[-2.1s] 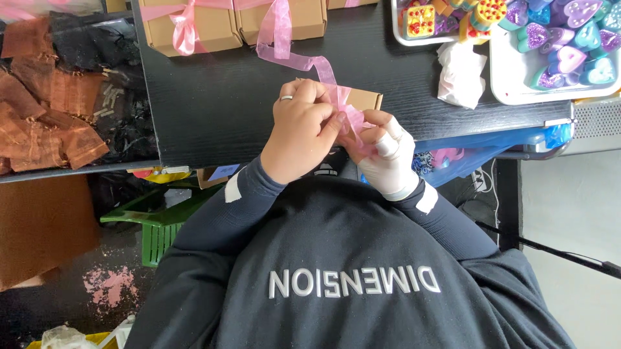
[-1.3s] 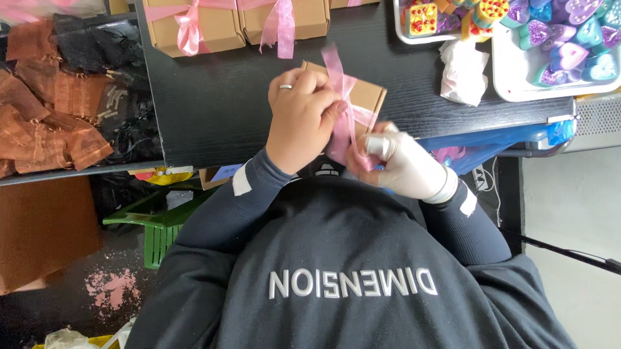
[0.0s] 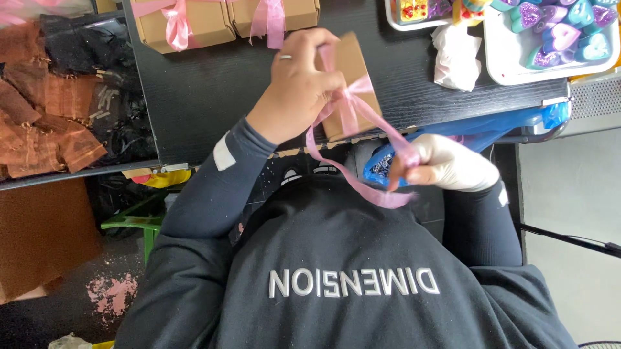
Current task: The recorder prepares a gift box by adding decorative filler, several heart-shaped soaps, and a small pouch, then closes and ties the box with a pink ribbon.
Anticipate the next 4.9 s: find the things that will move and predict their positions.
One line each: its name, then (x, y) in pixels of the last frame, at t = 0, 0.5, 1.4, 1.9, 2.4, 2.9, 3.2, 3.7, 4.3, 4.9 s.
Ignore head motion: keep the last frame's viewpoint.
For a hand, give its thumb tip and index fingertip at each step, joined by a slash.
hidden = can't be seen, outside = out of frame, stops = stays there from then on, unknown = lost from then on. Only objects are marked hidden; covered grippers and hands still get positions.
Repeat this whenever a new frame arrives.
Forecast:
small brown cardboard gift box: (343, 87) (348, 111) (353, 114) (346, 117) (346, 115) (345, 113) (346, 119) (347, 124) stops
sheer pink ribbon: (349, 99) (351, 117) (347, 118) (342, 123) (349, 115) (346, 117) (345, 126) (349, 123) stops
left hand: (337, 92)/(335, 91) (356, 139)/(350, 83) (308, 146)/(295, 157) (328, 169)/(328, 173) (340, 121)/(357, 99) (348, 129)/(347, 109) (348, 135)/(344, 127) (339, 128)/(342, 131) (348, 135)/(343, 108) (343, 130)/(349, 88)
right hand: (404, 191)/(399, 188) (426, 138)/(380, 138) (367, 132)/(349, 116) (358, 135)/(343, 119) (358, 133)/(344, 120) (360, 128)/(346, 118) (369, 121)/(347, 113) (416, 122)/(393, 124) (426, 151)/(422, 107) (373, 120)/(387, 112)

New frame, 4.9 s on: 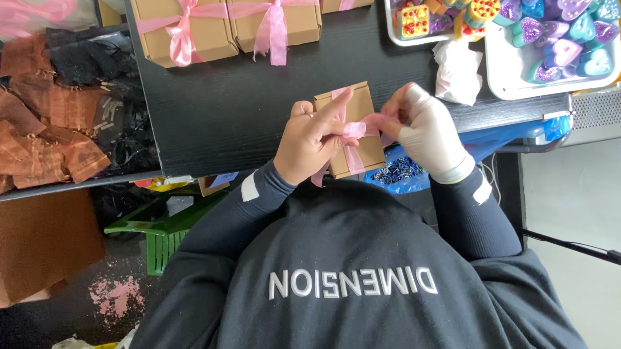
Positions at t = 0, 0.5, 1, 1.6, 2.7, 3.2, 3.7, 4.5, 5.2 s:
small brown cardboard gift box: (349, 130) (349, 129) (350, 128) (349, 125) (354, 133) (353, 131) (351, 130) (360, 121) (360, 114)
left hand: (344, 134)/(350, 92) (344, 134)/(354, 97) (350, 139)/(361, 100) (357, 134)/(342, 85) (357, 139)/(359, 135) (353, 133)/(350, 108) (351, 137)/(341, 102) (308, 136)/(290, 124) (317, 127)/(312, 112)
right hand: (375, 123)/(389, 115) (411, 104)/(406, 87) (400, 115)/(399, 127) (342, 166)/(362, 171) (358, 139)/(366, 128) (356, 156)/(360, 127) (369, 132)/(371, 132) (400, 111)/(403, 122) (393, 107)/(396, 112)

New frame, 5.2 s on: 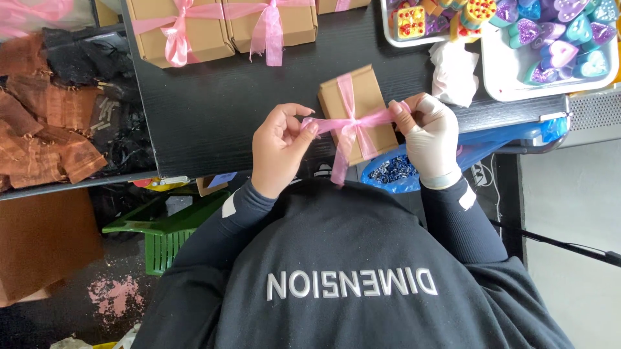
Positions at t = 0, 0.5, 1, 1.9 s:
small brown cardboard gift box: (358, 115) (360, 117) (344, 132) outside
sheer pink ribbon: (353, 123) (357, 126) (351, 142) outside
left hand: (315, 127)/(310, 113) (318, 134)/(309, 115) (332, 166)/(335, 152) (243, 153)/(238, 142)
right hand: (391, 109)/(394, 114) (410, 99)/(397, 116) (341, 176)/(360, 101) outside

